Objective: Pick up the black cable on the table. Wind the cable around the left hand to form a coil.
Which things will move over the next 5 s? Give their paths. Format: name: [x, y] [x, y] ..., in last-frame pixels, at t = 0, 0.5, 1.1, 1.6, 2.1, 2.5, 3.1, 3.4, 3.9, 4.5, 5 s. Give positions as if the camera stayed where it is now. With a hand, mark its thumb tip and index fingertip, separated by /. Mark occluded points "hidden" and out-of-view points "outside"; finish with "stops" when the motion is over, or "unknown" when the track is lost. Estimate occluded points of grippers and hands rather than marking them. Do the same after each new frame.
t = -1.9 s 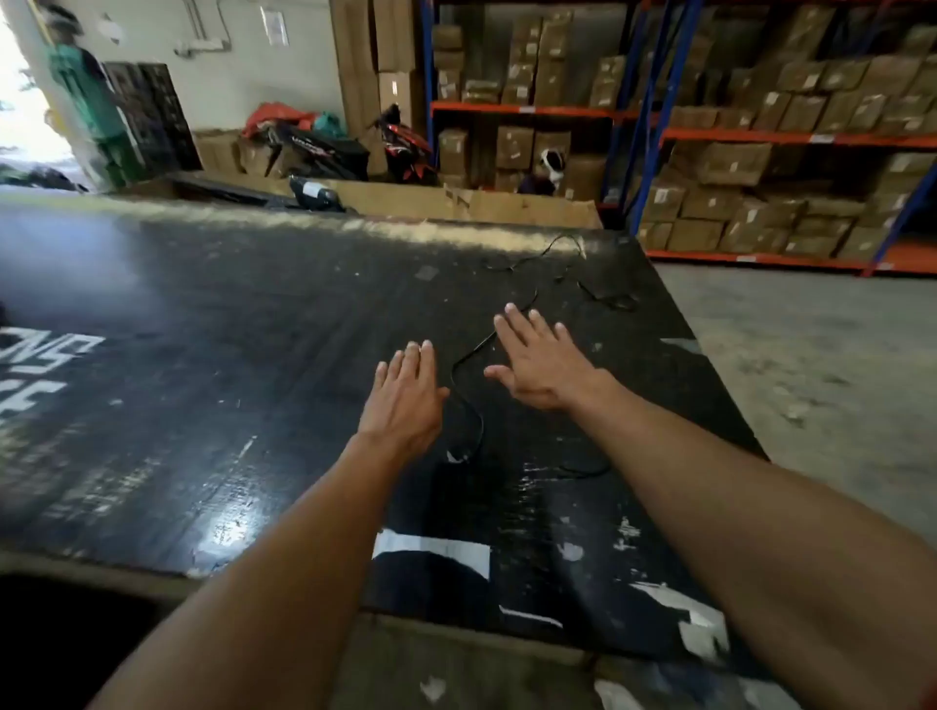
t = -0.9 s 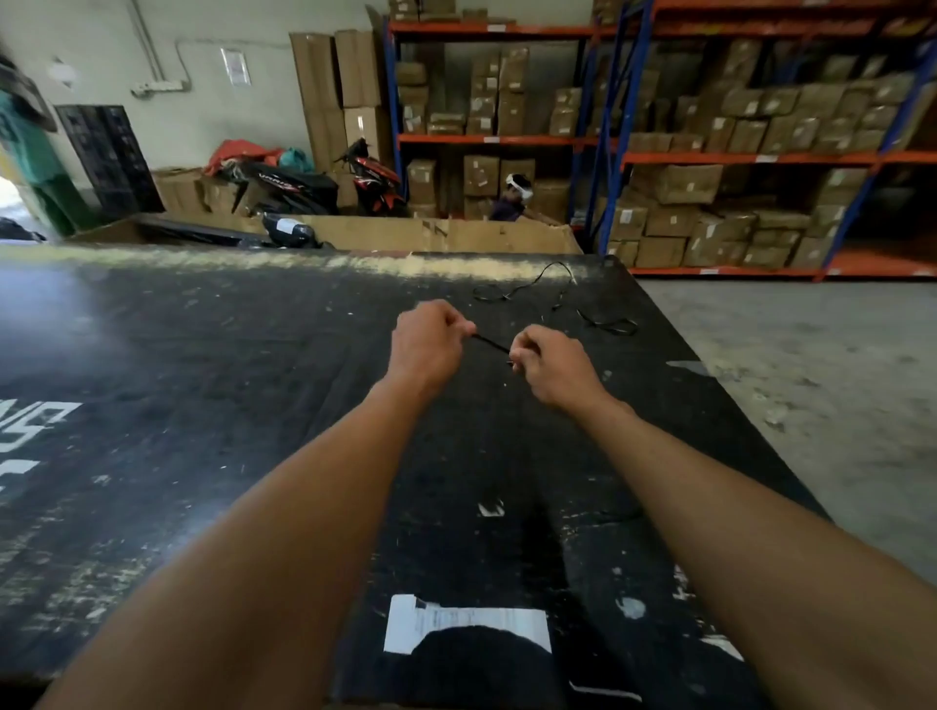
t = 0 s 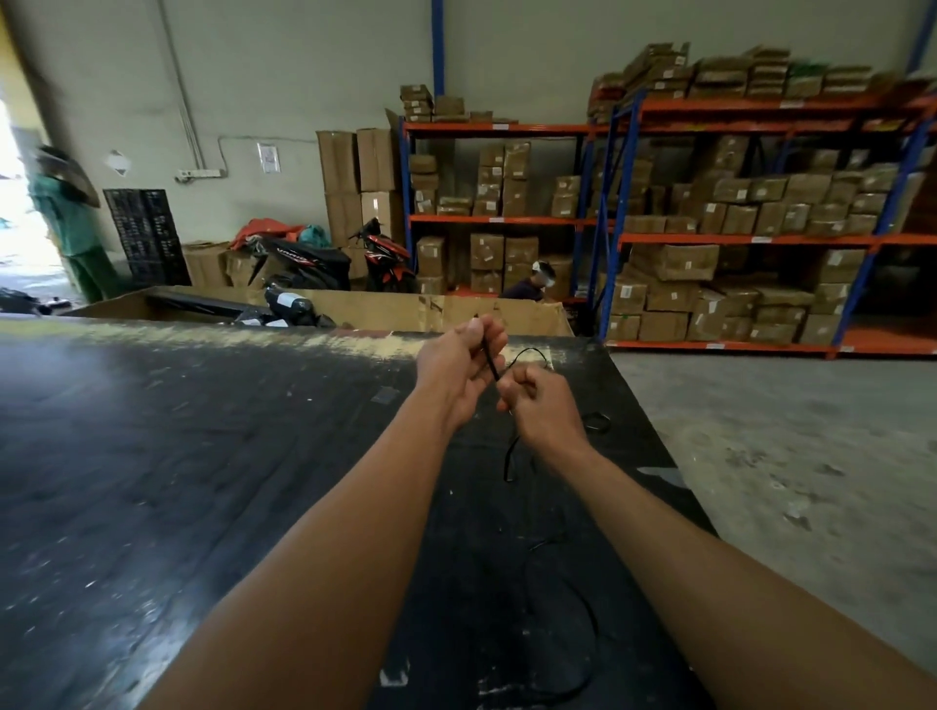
black cable: [493, 369] [449, 353] [428, 347] [438, 352] [426, 400] [434, 439] [415, 379] [399, 346] [395, 346] [404, 350] [407, 354]
left hand: [476, 325]/[494, 321] [441, 306]/[459, 316] [387, 276]/[408, 260] [403, 263]/[426, 252] [415, 300]/[452, 292] [458, 380]/[486, 386] [429, 350]/[427, 363] [372, 307]/[392, 310] [353, 275]/[367, 264] [362, 288]/[383, 271] [371, 290]/[393, 271]
right hand: [503, 382]/[497, 395] [456, 358]/[448, 374] [445, 370]/[442, 387] [458, 376]/[453, 407] [494, 424]/[494, 430] [500, 360]/[501, 359] [446, 317]/[463, 337] [428, 343]/[431, 365] [430, 404]/[429, 428] [459, 429]/[455, 448] [448, 450]/[444, 468]

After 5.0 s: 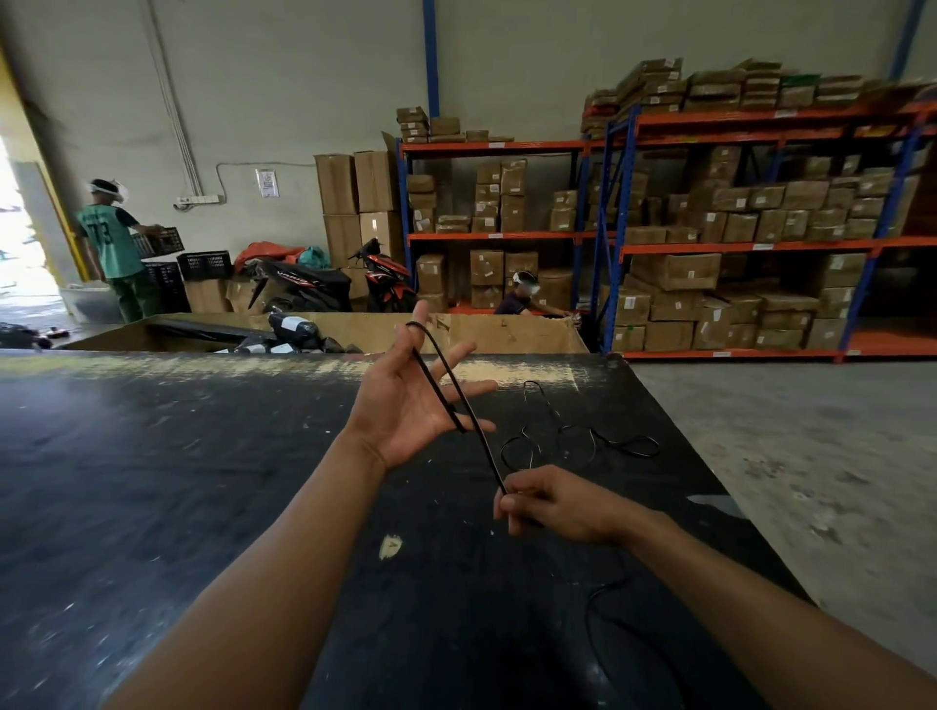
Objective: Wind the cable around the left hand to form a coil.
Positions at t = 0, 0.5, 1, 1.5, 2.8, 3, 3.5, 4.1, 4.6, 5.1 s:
black cable: [454, 392] [490, 512] [454, 490] [459, 415] [461, 454] [454, 416] [480, 406] [504, 498] [485, 451] [463, 395]
left hand: [417, 325]/[437, 302] [508, 450]/[543, 437] [462, 437]/[483, 429] [434, 354]/[467, 343] [453, 400]/[480, 400] [430, 370]/[471, 382] [452, 347]/[488, 335] [513, 441]/[546, 432] [483, 400]/[511, 407] [439, 344]/[476, 339]
right hand: [503, 497]/[498, 517] [558, 429]/[547, 432] [519, 397]/[523, 400] [490, 530]/[476, 547] [504, 410]/[507, 421] [499, 485]/[497, 505] [487, 521]/[479, 546] [543, 412]/[546, 408] [498, 370]/[507, 383] [490, 505]/[480, 539]

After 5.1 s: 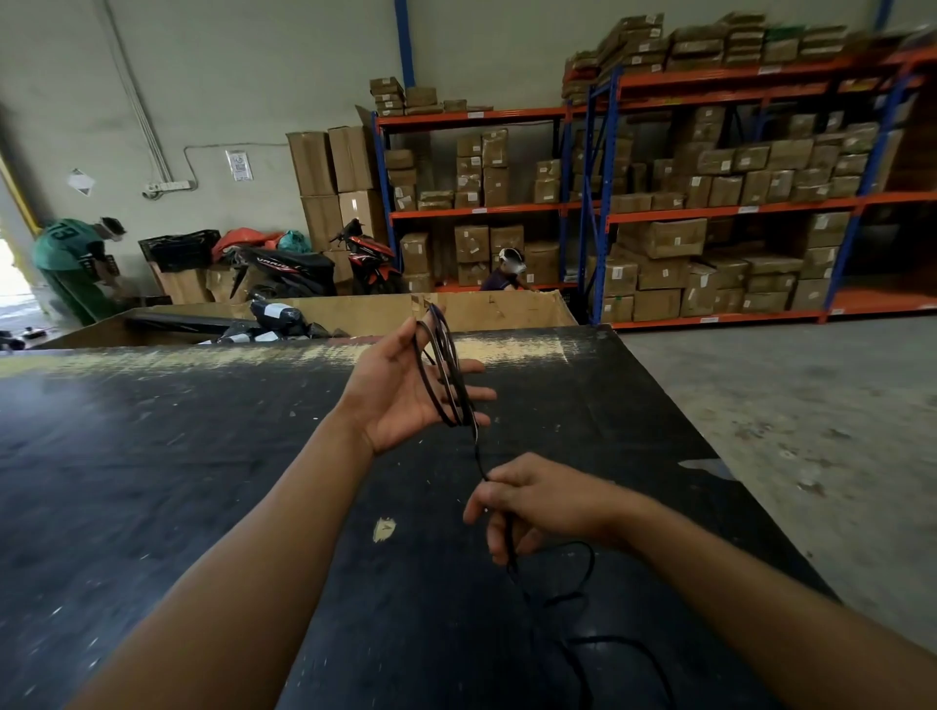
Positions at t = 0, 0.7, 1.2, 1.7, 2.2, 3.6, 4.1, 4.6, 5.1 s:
black cable: [447, 373] [471, 400] [468, 434] [469, 436] [476, 433] [413, 313] [410, 295] [409, 303] [393, 292]
left hand: [420, 321]/[458, 314] [456, 339]/[500, 327] [462, 369]/[506, 363] [470, 383]/[500, 401] [475, 379]/[505, 386] [381, 264]/[410, 266] [381, 249]/[410, 249] [381, 258]/[418, 264] [365, 247]/[394, 260]
right hand: [480, 484]/[471, 519] [490, 445]/[476, 445] [512, 363]/[515, 361] [509, 330]/[516, 328] [510, 307]/[519, 300] [522, 504]/[510, 430] [508, 499]/[514, 425] [474, 557]/[474, 546] [505, 536]/[541, 564]

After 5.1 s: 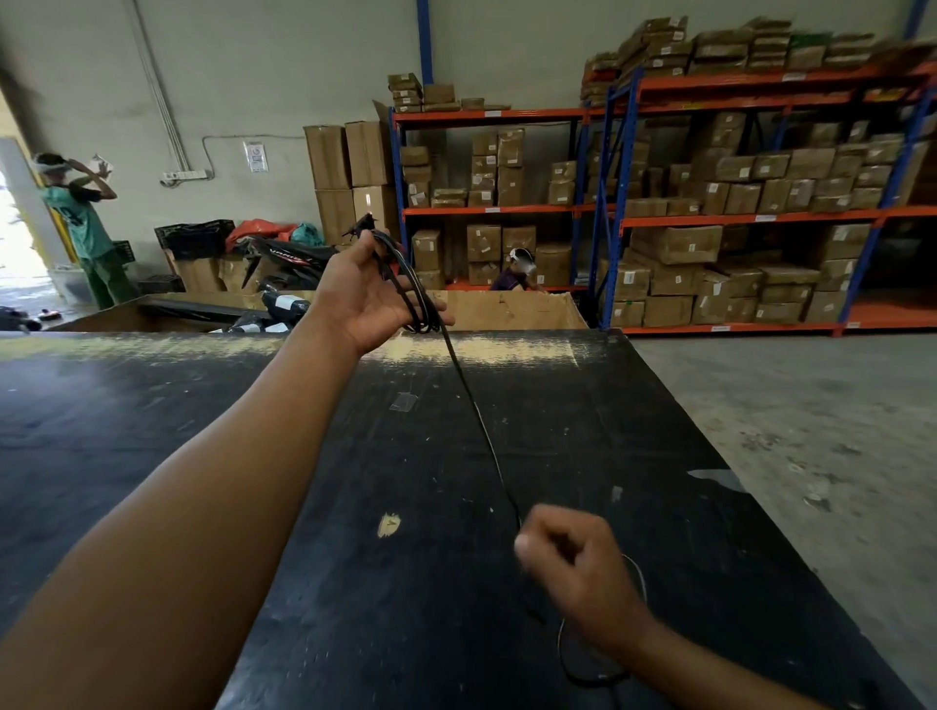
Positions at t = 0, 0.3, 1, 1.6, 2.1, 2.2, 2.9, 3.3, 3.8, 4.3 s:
black cable: [410, 288] [426, 292] [496, 330] [481, 446] [434, 333] [432, 317] [501, 414] [484, 443] [440, 339] [473, 319]
left hand: [384, 242]/[411, 257] [402, 241]/[435, 252] [480, 255]/[531, 236] [504, 384]/[530, 379] [407, 285]/[448, 296] [401, 269]/[445, 280] [514, 352]/[550, 359] [501, 387]/[515, 411] [421, 291]/[458, 303] [457, 253]/[501, 241]
right hand: [514, 538]/[549, 568] [518, 467]/[522, 450] [531, 424]/[533, 435] [548, 296]/[556, 298] [491, 426]/[475, 442] [480, 474]/[466, 500] [570, 341]/[564, 339] [565, 247]/[567, 251] [491, 396]/[482, 410] [471, 466]/[466, 490]

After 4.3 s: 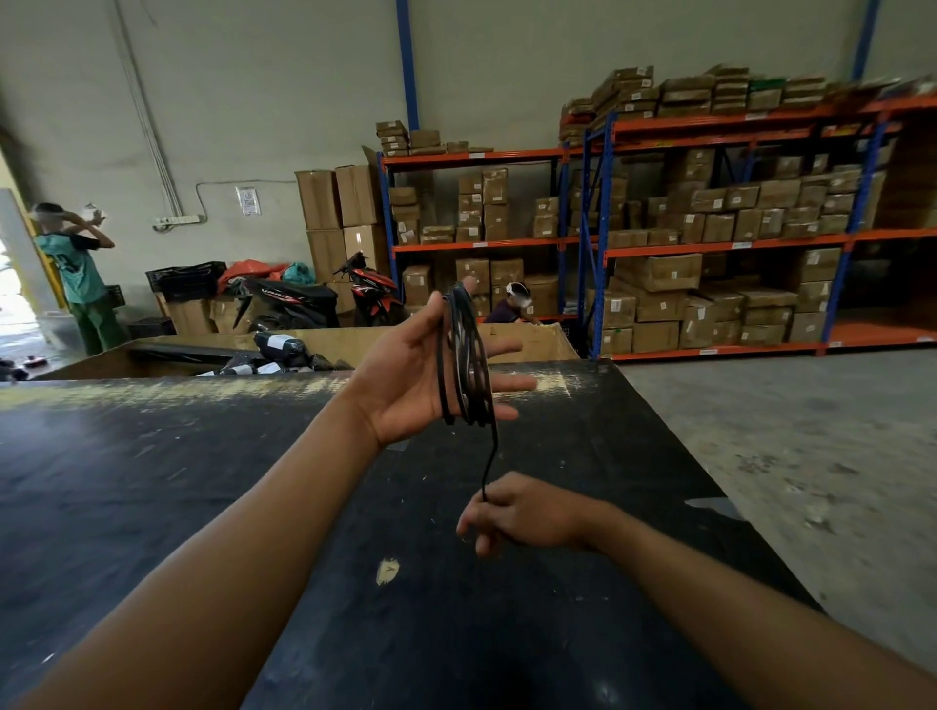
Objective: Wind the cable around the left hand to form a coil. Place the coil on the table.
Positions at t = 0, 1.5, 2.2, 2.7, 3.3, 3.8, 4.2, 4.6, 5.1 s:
black cable: [466, 362] [453, 379] [455, 368] [485, 392] [519, 444] [526, 469] [528, 470] [534, 466] [562, 507]
left hand: [449, 301]/[490, 288] [424, 331]/[461, 343] [427, 315]/[456, 320] [462, 347]/[468, 370] [509, 396]/[505, 408] [511, 400]/[520, 418] [506, 409]/[512, 413] [512, 404]/[520, 406] [553, 441]/[563, 452]
right hand: [469, 507]/[465, 532] [473, 436]/[480, 439] [482, 432]/[484, 436] [505, 443]/[497, 430] [573, 406]/[552, 401] [553, 401]/[545, 446] [544, 408]/[545, 436] [547, 403]/[559, 443] [583, 443]/[586, 483]

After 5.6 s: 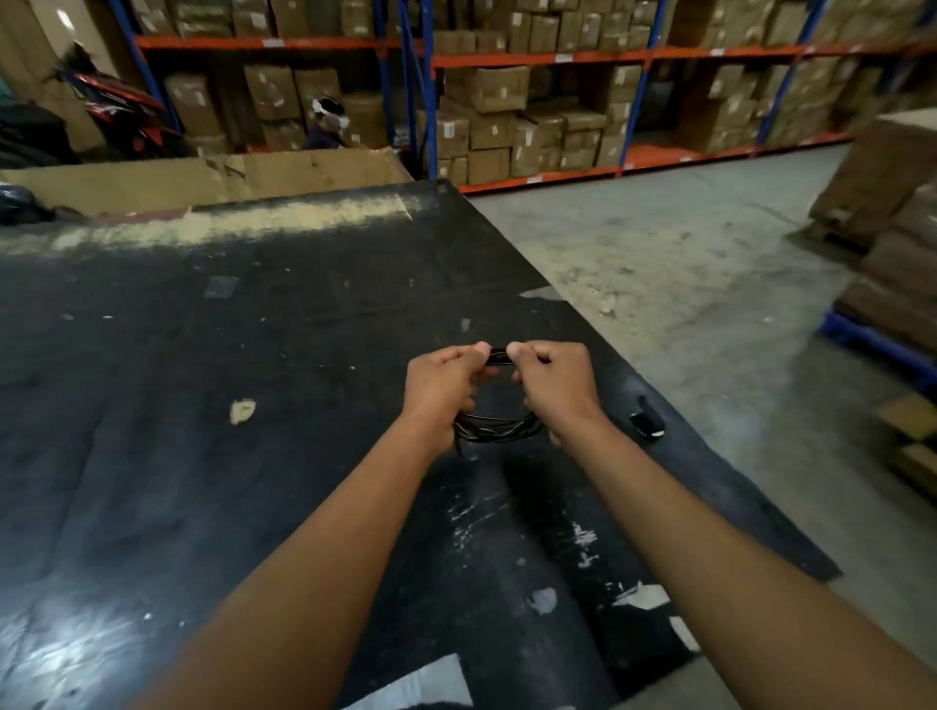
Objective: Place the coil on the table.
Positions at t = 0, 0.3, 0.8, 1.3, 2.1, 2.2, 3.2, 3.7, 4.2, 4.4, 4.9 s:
black cable: [498, 400] [535, 396] [533, 383] [521, 376] [528, 356] [527, 357] [525, 346] [524, 345] [528, 345] [538, 341] [542, 341]
small black cable strap: [638, 425] [638, 425] [638, 425] [628, 401] [563, 318] [557, 314] [534, 293] [545, 287] [554, 287] [562, 279] [564, 271]
left hand: [484, 346]/[489, 353] [527, 346]/[530, 353] [521, 345]/[523, 350] [510, 338]/[511, 343] [512, 317]/[515, 321] [512, 319]/[514, 324] [515, 305]/[514, 311] [523, 306]/[525, 300] [535, 306]/[533, 299] [538, 290]/[533, 300] [526, 277]/[527, 299]
right hand: [512, 343]/[514, 379] [550, 341]/[555, 380] [590, 405]/[625, 398] [608, 404]/[610, 404] [544, 342]/[532, 338] [537, 339]/[527, 334] [540, 313]/[538, 303] [548, 298]/[542, 294] [543, 304]/[544, 299] [549, 289]/[549, 291] [550, 279]/[554, 296]

